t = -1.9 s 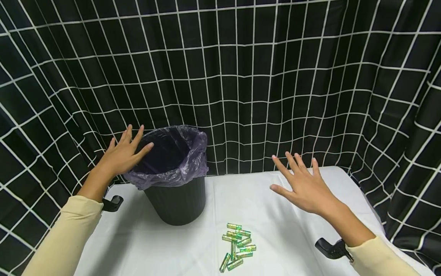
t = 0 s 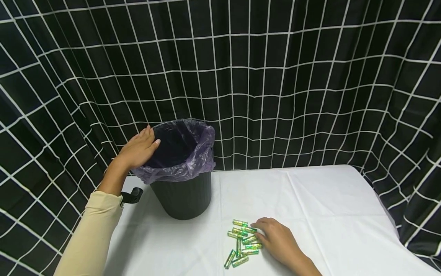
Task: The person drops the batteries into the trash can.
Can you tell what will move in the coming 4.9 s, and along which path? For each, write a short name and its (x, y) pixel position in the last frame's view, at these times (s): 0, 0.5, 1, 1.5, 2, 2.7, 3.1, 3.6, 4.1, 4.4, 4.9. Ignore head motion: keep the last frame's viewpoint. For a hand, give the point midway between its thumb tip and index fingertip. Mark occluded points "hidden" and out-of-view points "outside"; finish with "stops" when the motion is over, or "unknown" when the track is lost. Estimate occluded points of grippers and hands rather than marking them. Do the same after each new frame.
green and gold AA battery: (249, 229) (249, 231) (250, 231) (251, 230) (251, 226) (247, 216) (241, 206) (235, 190) (223, 172) (215, 164) (208, 154)
right hand: (260, 222) (262, 224) (261, 225) (263, 224) (264, 220) (260, 212) (256, 202) (252, 188) (240, 170) (234, 162) (226, 153)

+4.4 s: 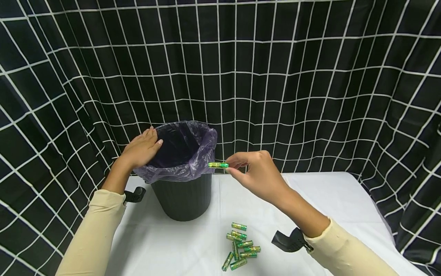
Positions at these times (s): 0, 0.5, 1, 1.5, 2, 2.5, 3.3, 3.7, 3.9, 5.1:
green and gold AA battery: (218, 165) (211, 155) (202, 146) (193, 148) (190, 148) hidden hidden hidden hidden hidden
right hand: (236, 164) (229, 155) (220, 146) (208, 145) (202, 143) (204, 144) (213, 159) (219, 167) (224, 173) (237, 217)

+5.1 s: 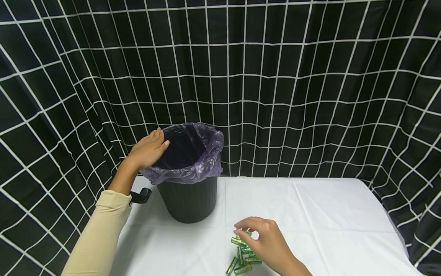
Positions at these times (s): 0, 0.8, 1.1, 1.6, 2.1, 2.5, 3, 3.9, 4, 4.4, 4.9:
green and gold AA battery: (257, 254) (257, 254) (257, 254) (257, 254) (256, 254) (257, 256) (257, 255) (257, 253) (258, 254) (255, 245) (251, 234)
right hand: (243, 221) (253, 224) (255, 223) (262, 235) (266, 244) (266, 244) (265, 245) (267, 243) (267, 243) (265, 235) (260, 226)

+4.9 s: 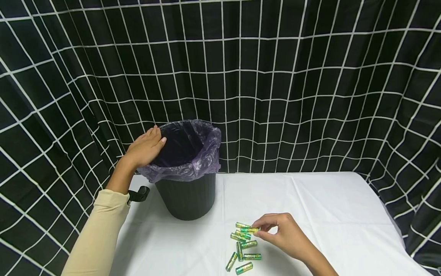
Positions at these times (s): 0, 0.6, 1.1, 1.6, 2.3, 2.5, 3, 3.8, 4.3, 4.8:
green and gold AA battery: (249, 230) (246, 217) (239, 200) (231, 185) (215, 159) (211, 155) (195, 143) (188, 142) hidden hidden
right hand: (259, 222) (256, 212) (251, 196) (243, 181) (230, 157) (225, 152) (210, 141) (200, 138) (201, 140) (209, 145)

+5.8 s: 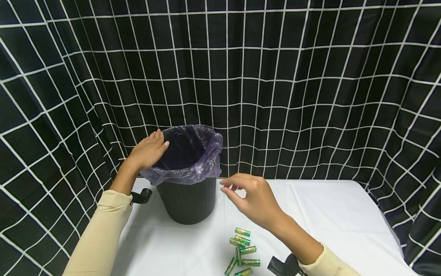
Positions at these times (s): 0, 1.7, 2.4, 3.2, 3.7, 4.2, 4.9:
right hand: (231, 183) (251, 239) (248, 252) (246, 262) (246, 269) stops

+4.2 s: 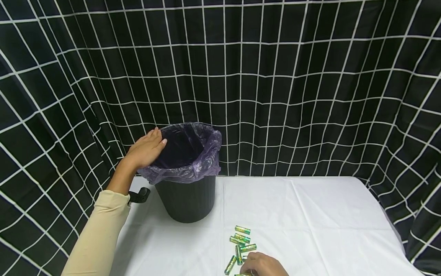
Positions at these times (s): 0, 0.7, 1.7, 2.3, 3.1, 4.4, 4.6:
green and gold AA battery: (243, 274) (242, 275) (234, 255) (226, 224) (211, 188) (195, 141) (196, 138)
right hand: (247, 267) (247, 268) (241, 246) (235, 218) (221, 184) (207, 143) (208, 140)

